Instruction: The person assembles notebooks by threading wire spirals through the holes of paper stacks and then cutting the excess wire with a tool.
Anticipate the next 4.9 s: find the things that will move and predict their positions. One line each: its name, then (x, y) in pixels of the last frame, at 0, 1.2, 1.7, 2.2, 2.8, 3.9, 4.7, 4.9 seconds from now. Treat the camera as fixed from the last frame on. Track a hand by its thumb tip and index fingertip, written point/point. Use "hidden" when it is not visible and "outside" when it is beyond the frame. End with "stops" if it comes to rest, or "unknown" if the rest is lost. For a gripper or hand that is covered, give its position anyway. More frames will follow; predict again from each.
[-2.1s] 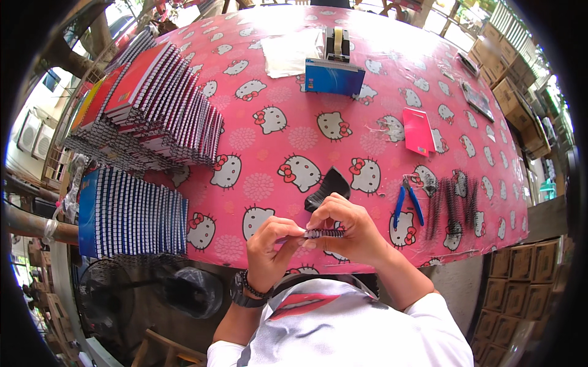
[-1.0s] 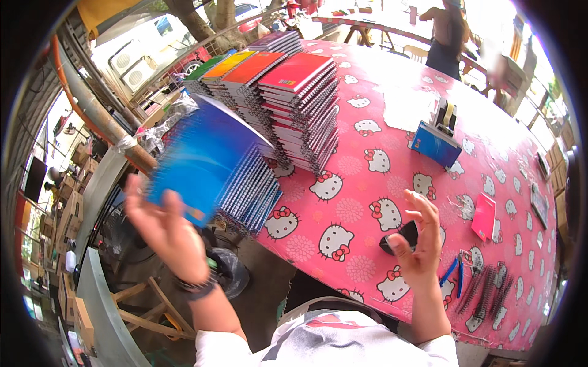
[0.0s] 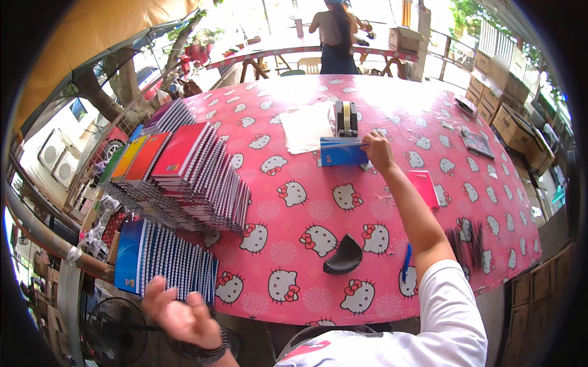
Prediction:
blue spiral notebook: (345, 152) (327, 283) (319, 285) (319, 288) (316, 287) (322, 292) (315, 289) (328, 291)
black curved rubber pad: (344, 257) (344, 257) (344, 257) (344, 257) (342, 256) (340, 266) (319, 282) (337, 245)
black wire spiral: hidden (437, 255) (372, 282) (366, 288) (378, 297) (349, 296) (360, 298) (341, 293)
left hand: (189, 297)/(170, 291) (331, 290)/(340, 281) (334, 290)/(340, 282) (338, 294)/(340, 283) (349, 302)/(345, 291) (323, 297)/(301, 271) (323, 294)/(305, 282) (324, 293)/(308, 281)
right hand: (361, 147)/(363, 144) (437, 227)/(434, 225) (364, 287)/(358, 280) (362, 292)/(353, 281) (345, 271)/(344, 244) (349, 280)/(343, 270) (331, 287)/(323, 274) (338, 255)/(338, 235)

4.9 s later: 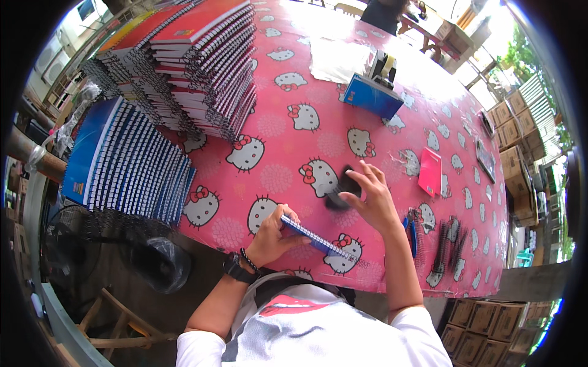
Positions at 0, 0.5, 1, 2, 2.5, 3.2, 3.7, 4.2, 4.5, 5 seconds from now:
blue spiral notebook: (312, 238) (317, 230) (322, 221) (305, 232) (53, 184) (104, 118) (88, 139) stops
blue spiral notebook: (372, 97) (372, 97) (372, 97) (372, 97) (372, 97) (372, 97) (365, 98) (316, 196) (303, 235) (309, 235)
black curved rubber pad: (344, 190) (330, 209) stops
black wire spiral: (326, 245) (318, 224) (328, 209) (309, 218) hidden hidden hidden hidden hidden hidden
left hand: (308, 239)/(293, 221) (311, 227)/(308, 219) (316, 214)/(314, 204) (307, 221)/(298, 212) unknown
right hand: (336, 201)/(343, 180) (316, 243)/(319, 206) (328, 223)/(333, 196) (308, 228)/(317, 214) (353, 207)/(363, 176) (363, 200)/(363, 186) (377, 94)/(376, 89) (335, 191)/(339, 183) (385, 230)/(388, 222) (415, 216)/(421, 207)

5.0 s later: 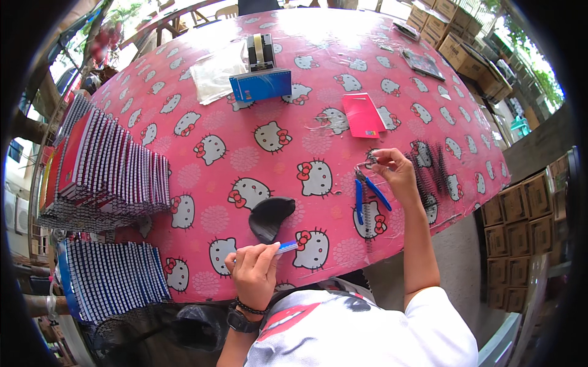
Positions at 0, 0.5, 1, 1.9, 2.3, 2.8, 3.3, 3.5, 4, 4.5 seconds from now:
blue spiral notebook: (266, 252) (267, 251) (267, 250) (257, 254) (249, 260) (252, 260) (254, 262) (255, 262) (244, 255) (244, 256)
black curved rubber pad: (271, 217) (271, 217) (271, 217) (271, 217) (271, 217) (273, 203) (288, 203) (282, 202) (295, 240) (281, 244)
black wire spiral: (375, 161) (379, 167) (377, 173) (312, 238) (304, 245) (334, 256) (327, 256) (328, 256) (324, 249) (320, 251)
left hand: (278, 255)/(277, 244) (279, 253)/(277, 244) (280, 252)/(279, 242) (274, 254)/(275, 244) (295, 259)/(288, 244) (296, 260)/(290, 250) (292, 261)/(289, 253) (291, 261)/(289, 253) (271, 256)/(265, 252) (277, 260)/(265, 246)
right hand: (372, 168)/(374, 156) (372, 167)/(376, 154) (380, 170)/(371, 151) (305, 245)/(297, 237) (303, 246)/(291, 234) (283, 195)/(278, 181) (302, 220)/(287, 191) (288, 216)/(283, 187) (311, 247)/(291, 231) (299, 259)/(287, 245)

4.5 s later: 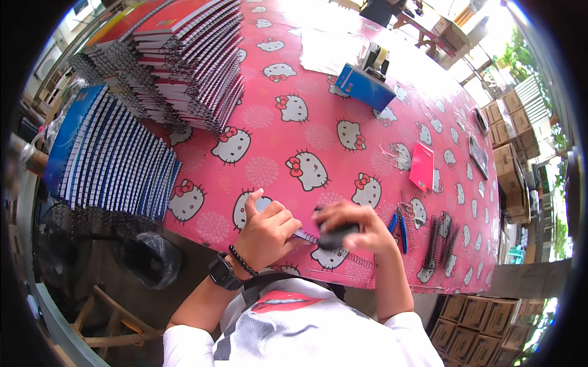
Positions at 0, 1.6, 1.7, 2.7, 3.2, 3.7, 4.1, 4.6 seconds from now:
blue spiral notebook: (286, 223) (299, 225) (302, 224) (311, 230) (278, 239) (152, 266) (76, 130) (74, 138)
black curved rubber pad: (336, 231) (322, 188) stops
black wire spiral: (345, 254) (304, 224) (309, 222) (322, 233) (278, 223) (157, 229) hidden hidden
left hand: (299, 241)/(300, 224) (297, 229)/(285, 216) (299, 226)/(286, 214) (305, 231)/(303, 224) (284, 226)/(271, 218) (162, 242)/(115, 190) (57, 148)/(60, 142) (44, 158)/(58, 134)
right hand: (339, 253)/(329, 234) (299, 237)/(300, 208) (301, 235)/(302, 209) (302, 236)/(313, 220) (283, 228)/(281, 216) (158, 260)/(115, 173) (96, 98)/(114, 73) (98, 93)/(110, 75)

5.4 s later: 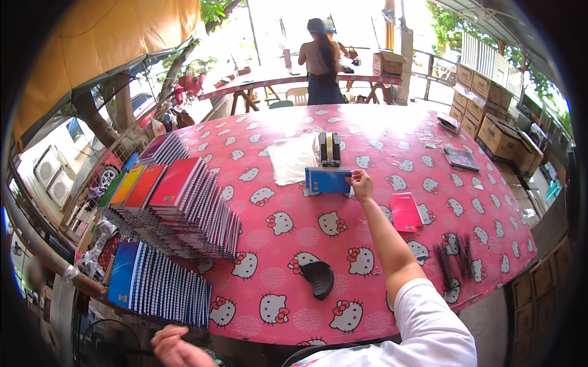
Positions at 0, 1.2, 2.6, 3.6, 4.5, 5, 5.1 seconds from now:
blue spiral notebook: (328, 181) (289, 263) (301, 306) (311, 307) (305, 314) stops
black curved rubber pad: (318, 278) (318, 278) (318, 278) (318, 278) (317, 281) (341, 279) (340, 312)
black wire spiral: hidden hidden (403, 273) (353, 301) (364, 319) (360, 329) (364, 327)
left hand: (175, 351)/(168, 337) (278, 265)/(275, 262) (303, 310)/(309, 304) (323, 310)/(323, 303) (335, 322)/(331, 317) (323, 322)/(317, 315) (322, 320)/(317, 314)
right hand: (346, 178)/(352, 175) (358, 189)/(359, 185) (398, 250)/(402, 245) (346, 307)/(341, 297) (330, 298)/(306, 277) (350, 297)/(332, 286) (352, 314)/(333, 305)

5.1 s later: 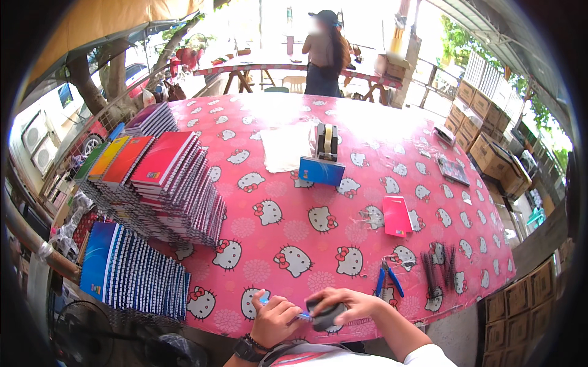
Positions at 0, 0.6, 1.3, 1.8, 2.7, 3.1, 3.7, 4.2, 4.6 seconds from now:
blue spiral notebook: (289, 309) (287, 307) (292, 312) (297, 311) (296, 305) (297, 311) (292, 308) (278, 321) (246, 327)
black curved rubber pad: (326, 314) (319, 291) (301, 295) (293, 284) (300, 275) stops
black wire spiral: (347, 328) (347, 315) (324, 317) (309, 311) (304, 300) (302, 307) (302, 305) (277, 315) (246, 314)
left hand: (303, 319)/(299, 313) (297, 313)/(283, 289) (288, 315)/(277, 304) (288, 313)/(277, 303) (291, 304)/(280, 296) (297, 311)/(291, 304) (289, 311)/(283, 305) (276, 319)/(270, 313) (256, 327)/(233, 303)
right hand: (338, 316)/(317, 305) (318, 311)/(310, 295) (317, 316)/(300, 302) (298, 309)/(288, 290) (301, 304)/(297, 288) (292, 321)/(287, 284) (291, 313)/(292, 299) (280, 322)/(275, 311) (246, 318)/(236, 310)

